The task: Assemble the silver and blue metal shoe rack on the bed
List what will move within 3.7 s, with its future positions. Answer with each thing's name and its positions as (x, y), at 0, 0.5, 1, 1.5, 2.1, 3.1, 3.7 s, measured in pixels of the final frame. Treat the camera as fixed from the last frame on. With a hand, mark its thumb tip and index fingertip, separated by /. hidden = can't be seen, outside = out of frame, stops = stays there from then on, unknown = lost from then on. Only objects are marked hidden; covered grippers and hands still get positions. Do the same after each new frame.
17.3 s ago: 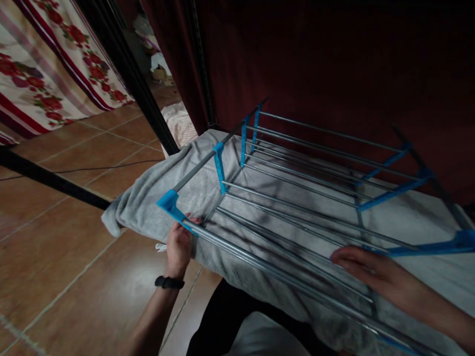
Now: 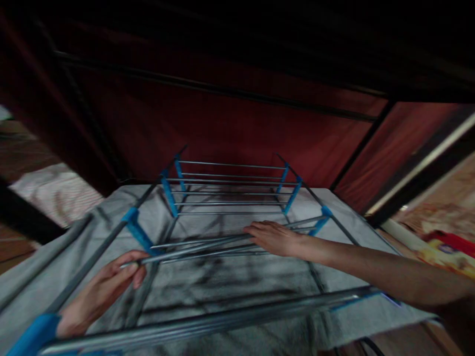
silver and blue metal shoe rack: (232, 237) (232, 237) (231, 230) (233, 226) (230, 227) (230, 226) (239, 229)
silver metal rod: (234, 239) (242, 222) stops
left hand: (141, 263)/(149, 261) (126, 249)/(131, 241) (138, 231)/(135, 211) (141, 231)/(138, 209) (145, 230)/(141, 211) (143, 229)/(138, 208) (127, 251)/(134, 237)
right hand: (255, 240)/(246, 235) (258, 227)/(243, 224) (261, 226)/(245, 222) (262, 225)/(247, 223) (261, 226)/(247, 222) (253, 228)/(243, 223) (259, 264)/(240, 268)

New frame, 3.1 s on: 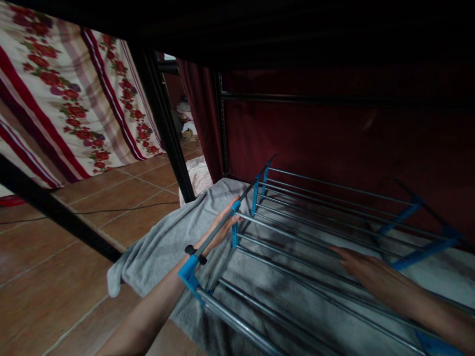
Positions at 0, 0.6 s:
left hand: (240, 216)/(239, 197) (227, 227)/(230, 218)
right hand: (344, 266)/(326, 251) (345, 319)/(315, 304)

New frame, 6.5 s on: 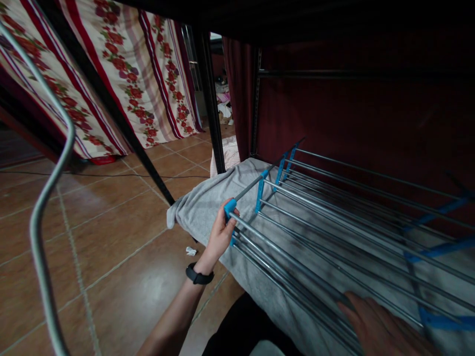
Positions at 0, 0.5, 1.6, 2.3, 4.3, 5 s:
silver and blue metal shoe rack: (330, 233) (329, 234) (345, 248) (321, 225) stops
silver metal rod: (319, 281) (319, 281) (311, 271) stops
left hand: (236, 217)/(234, 202) (236, 217)/(229, 197) (233, 236)/(230, 222) (267, 279)/(280, 278) (234, 248)/(236, 241) (235, 249)/(236, 242)

